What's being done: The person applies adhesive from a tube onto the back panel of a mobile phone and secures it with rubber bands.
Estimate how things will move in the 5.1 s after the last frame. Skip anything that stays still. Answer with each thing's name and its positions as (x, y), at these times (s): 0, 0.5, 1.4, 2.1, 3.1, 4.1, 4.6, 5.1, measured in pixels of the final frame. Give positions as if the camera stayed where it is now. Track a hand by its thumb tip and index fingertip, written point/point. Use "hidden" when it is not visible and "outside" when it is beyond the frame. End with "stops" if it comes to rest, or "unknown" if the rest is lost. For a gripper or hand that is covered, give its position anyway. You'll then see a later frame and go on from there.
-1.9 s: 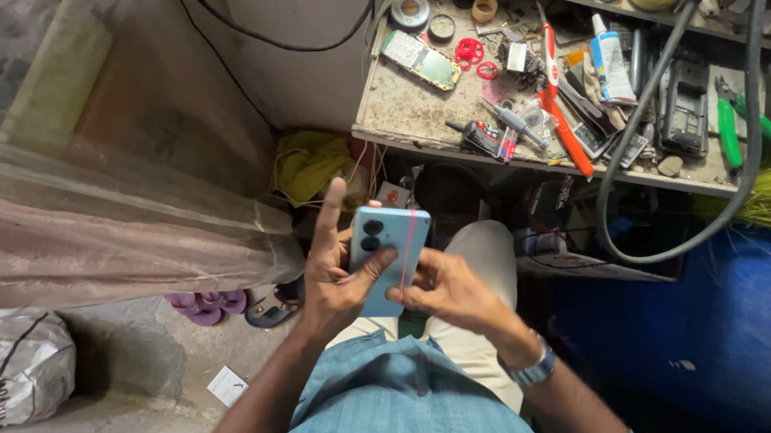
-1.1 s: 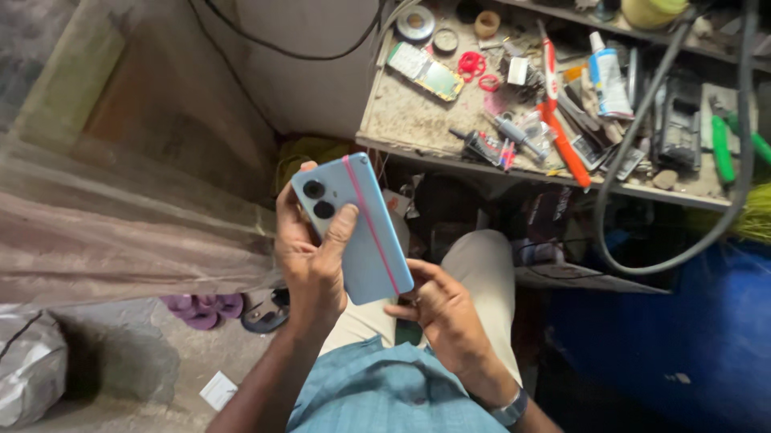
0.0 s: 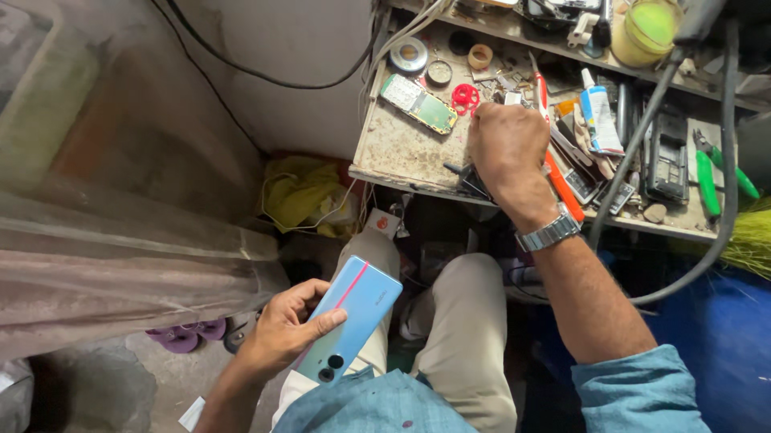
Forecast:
light blue smartphone: (347, 320) (340, 304) (405, 287) (397, 282) (353, 295) (394, 238) (381, 240) (380, 231)
pink rubber band: (347, 292) (331, 281) (403, 246) (396, 246) (340, 272) (383, 197) (368, 227) (365, 213)
pink rubber band: (477, 113) (484, 108) (420, 269) (416, 270) hidden (405, 212) (390, 210) (388, 200)
pink rubber band: hidden hidden hidden hidden hidden (409, 209) (497, 120) (459, 136)
left hand: (344, 314)/(348, 303) (336, 296)/(327, 248) (414, 278)/(413, 271) (407, 276)/(408, 265) (359, 285)/(359, 272) (403, 228)/(402, 214) (388, 224)/(391, 211) (382, 214)/(388, 202)
right hand: (478, 117)/(486, 126) (486, 109)/(490, 119) (425, 268)/(422, 274) (421, 275)/(417, 275) (491, 99)/(490, 100) (421, 218)/(426, 208) (488, 127)/(496, 125) (495, 106)/(500, 105)

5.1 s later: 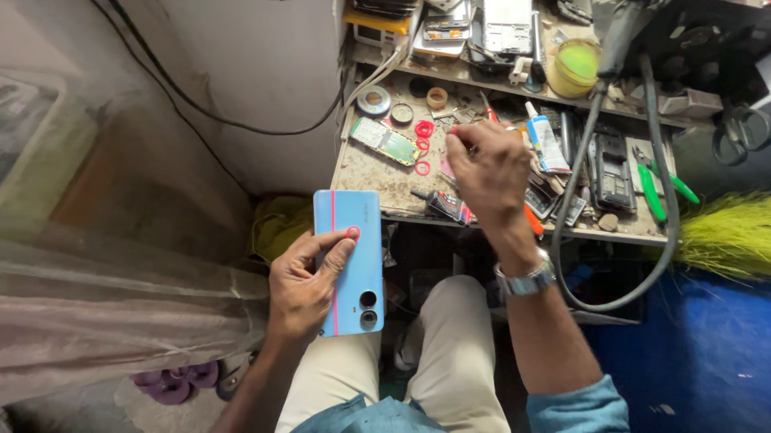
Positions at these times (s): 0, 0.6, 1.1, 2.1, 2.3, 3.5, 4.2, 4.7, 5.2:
light blue smartphone: (349, 262) (356, 265) (352, 274) (361, 299) (358, 298) (346, 305) (317, 295) (313, 271) (332, 281)
pink rubber band: (334, 247) (345, 240) (341, 242) (352, 274) (351, 279) (330, 312) (305, 314) (303, 289) (325, 294)
pink rubber band: (353, 232) (408, 190) (370, 250) (407, 241) (388, 262) (364, 300) (327, 289) (323, 264) (332, 279)
left hand: (350, 247)/(355, 234) (364, 254)/(366, 240) (361, 268)/(360, 252) (361, 299)/(321, 239) (362, 296)/(348, 253) (346, 276)/(342, 272) (294, 255)/(299, 255) (277, 228)/(285, 228) (286, 243)/(291, 217)
right hand: (443, 141)/(448, 140) (414, 185)/(419, 182) (374, 251)/(383, 243) (400, 266)/(400, 231) (388, 273)/(385, 255) (370, 345)/(368, 331) (405, 322)/(388, 312) (369, 342)/(371, 350) (372, 330)/(376, 310)

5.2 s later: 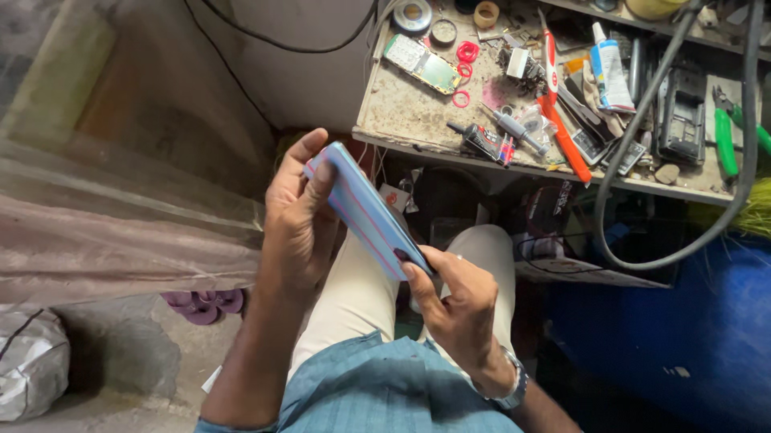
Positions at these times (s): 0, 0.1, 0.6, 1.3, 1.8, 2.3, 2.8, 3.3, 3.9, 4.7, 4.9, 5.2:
light blue smartphone: (367, 213) (378, 216) (371, 219) (341, 229) (340, 230) (364, 224) (374, 241) (385, 293) (411, 272) (422, 274) (423, 283) (367, 266)
pink rubber band: (359, 226) (358, 227) (356, 231) (327, 226) (323, 226) (353, 206) (364, 213) (380, 274) (401, 269) (428, 263) (434, 267) (353, 260)
pink rubber band: (367, 210) (370, 210) (379, 209) (356, 225) (354, 226) (378, 213) (389, 228) (400, 291) (418, 288) (439, 285) (448, 289) (384, 272)
pink rubber band: (460, 99) (460, 99) (460, 99) (460, 99) (461, 100) (391, 231) (383, 280) (428, 265) (433, 276) (427, 283) (431, 288) (436, 295)
left hand: (322, 166)/(328, 140) (338, 181)/(337, 145) (372, 230)/(369, 191) (344, 236)/(346, 207) (342, 241)/(308, 175) (374, 248)/(374, 224) (383, 258)/(385, 259) (387, 298)/(401, 272) (397, 278)/(410, 260) (409, 292)/(428, 262) (430, 307)/(442, 299) (385, 286)/(401, 283)
right hand: (404, 268)/(410, 248) (408, 265)/(416, 247) (422, 260)/(410, 247) (472, 105)/(475, 98) (468, 108)/(472, 104) (414, 219)/(414, 212) (418, 282)/(403, 279) (442, 274)/(434, 248) (441, 283)/(446, 261) (443, 290)/(431, 285) (439, 299)/(426, 288) (487, 320)/(500, 328)

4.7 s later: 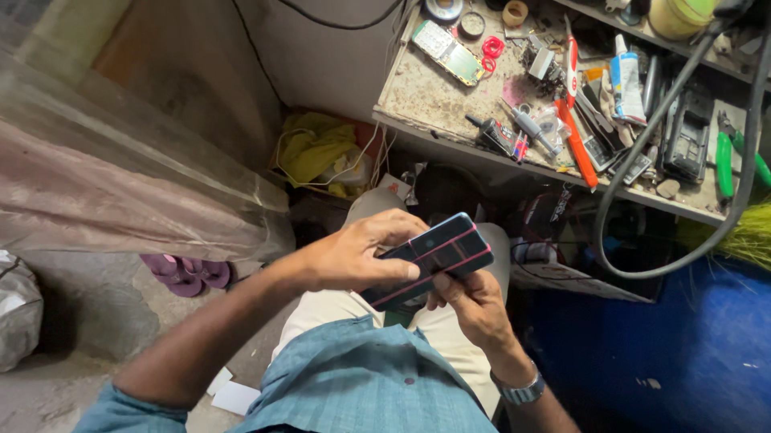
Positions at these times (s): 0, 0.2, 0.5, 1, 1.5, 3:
light blue smartphone: (424, 261) (424, 270) (374, 245) (411, 270) (417, 285) (429, 255)
pink rubber band: (431, 250) (436, 255) (360, 238) (381, 254) (403, 270) (419, 244)
pink rubber band: (440, 273) (448, 278) (390, 252) (412, 269) (435, 286) (446, 258)
pink rubber band: (431, 267) (432, 272) (434, 281) (448, 287) (465, 296) (438, 231)
left hand: (415, 273)/(434, 247) (433, 290)/(443, 286) (391, 266)/(404, 266) (413, 291)/(440, 258) (424, 301)/(442, 290) (445, 251)/(437, 218)
right hand: (441, 280)/(429, 274) (437, 288)/(425, 277) (483, 312)/(494, 321) (447, 319)/(446, 291) (513, 309)/(514, 315) (462, 256)/(474, 235)

